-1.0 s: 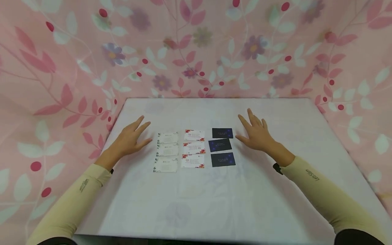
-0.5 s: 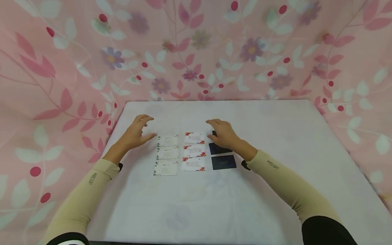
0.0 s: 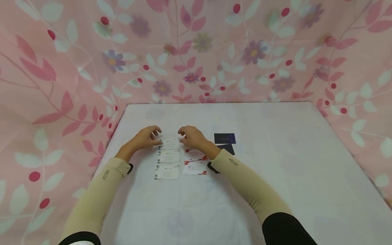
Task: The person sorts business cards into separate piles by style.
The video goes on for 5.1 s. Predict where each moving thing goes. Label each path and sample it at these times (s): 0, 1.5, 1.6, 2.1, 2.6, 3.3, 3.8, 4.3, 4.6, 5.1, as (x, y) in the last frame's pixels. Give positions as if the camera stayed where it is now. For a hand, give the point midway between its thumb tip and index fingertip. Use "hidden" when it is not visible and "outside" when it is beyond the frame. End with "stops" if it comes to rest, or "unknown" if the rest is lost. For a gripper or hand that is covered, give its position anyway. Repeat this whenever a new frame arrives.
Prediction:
white business card with green leaves: (170, 144) (169, 135) stops
right hand: (178, 137) (173, 131) (174, 130) (173, 131) (173, 133) (174, 135) (174, 135) (174, 135) (174, 135) (174, 132)

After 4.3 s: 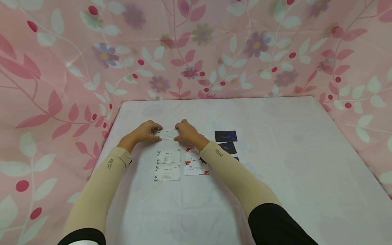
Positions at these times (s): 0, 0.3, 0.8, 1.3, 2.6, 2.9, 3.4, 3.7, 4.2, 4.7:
left hand: (160, 135) (160, 135) (161, 131) (157, 128) (160, 146) (159, 150) (163, 152) (163, 155) (162, 156) (162, 151)
right hand: (173, 134) (173, 134) (173, 130) (178, 126) (229, 134) (219, 140) (179, 144) (170, 148) (172, 157) (170, 147)

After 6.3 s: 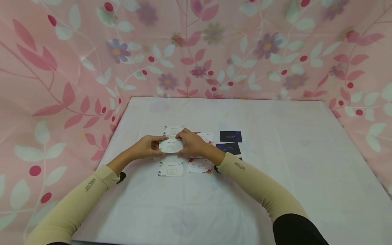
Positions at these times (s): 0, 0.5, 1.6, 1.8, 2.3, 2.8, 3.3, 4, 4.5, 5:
white business card with green leaves: (171, 145) (171, 143) (173, 129) stops
left hand: (165, 147) (164, 144) (166, 130) (167, 130) (165, 131) (164, 131) (164, 131) (164, 131) (164, 128) (158, 128)
right hand: (175, 147) (175, 144) (178, 131) (178, 131) (179, 131) (180, 132) (180, 132) (180, 132) (181, 124) (211, 128)

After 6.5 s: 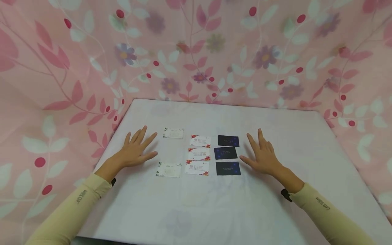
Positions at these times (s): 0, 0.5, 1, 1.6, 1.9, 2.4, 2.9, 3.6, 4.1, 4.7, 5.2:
white business card with green leaves: (168, 169) (168, 169) (168, 169) (168, 169) (168, 169) (169, 169) (168, 165) (167, 159) (168, 154) (167, 144) (170, 134)
left hand: (154, 144) (157, 147) (163, 155) (163, 167) (164, 167) (165, 168) (165, 164) (164, 155) (164, 156) (161, 147) (164, 135)
right hand: (244, 146) (240, 146) (214, 145) (184, 158) (179, 161) (172, 168) (171, 162) (170, 154) (172, 149) (170, 146) (175, 136)

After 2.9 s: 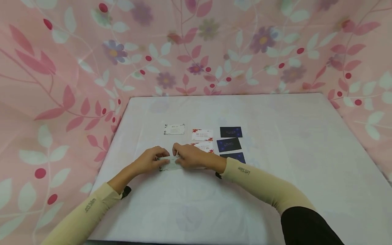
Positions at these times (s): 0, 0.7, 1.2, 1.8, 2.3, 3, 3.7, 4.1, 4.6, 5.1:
white business card with green leaves: (171, 163) (169, 157) (170, 151) (168, 142) (170, 131) (173, 128) stops
left hand: (168, 162) (165, 154) (166, 154) (162, 145) (164, 133) (167, 129) (167, 130) (166, 130) (166, 130) (164, 124)
right hand: (173, 160) (172, 152) (173, 147) (171, 144) (175, 133) (177, 129) (178, 129) (178, 129) (178, 130) (189, 119)

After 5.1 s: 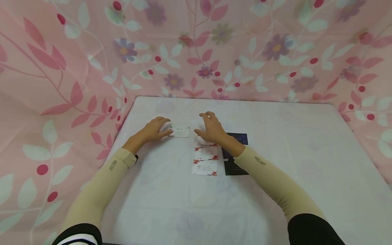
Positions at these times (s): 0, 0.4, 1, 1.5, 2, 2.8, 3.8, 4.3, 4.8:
left hand: (169, 125) (164, 127) (156, 127) (155, 130) unknown
right hand: (196, 122) (238, 127) (279, 138) (291, 145) unknown

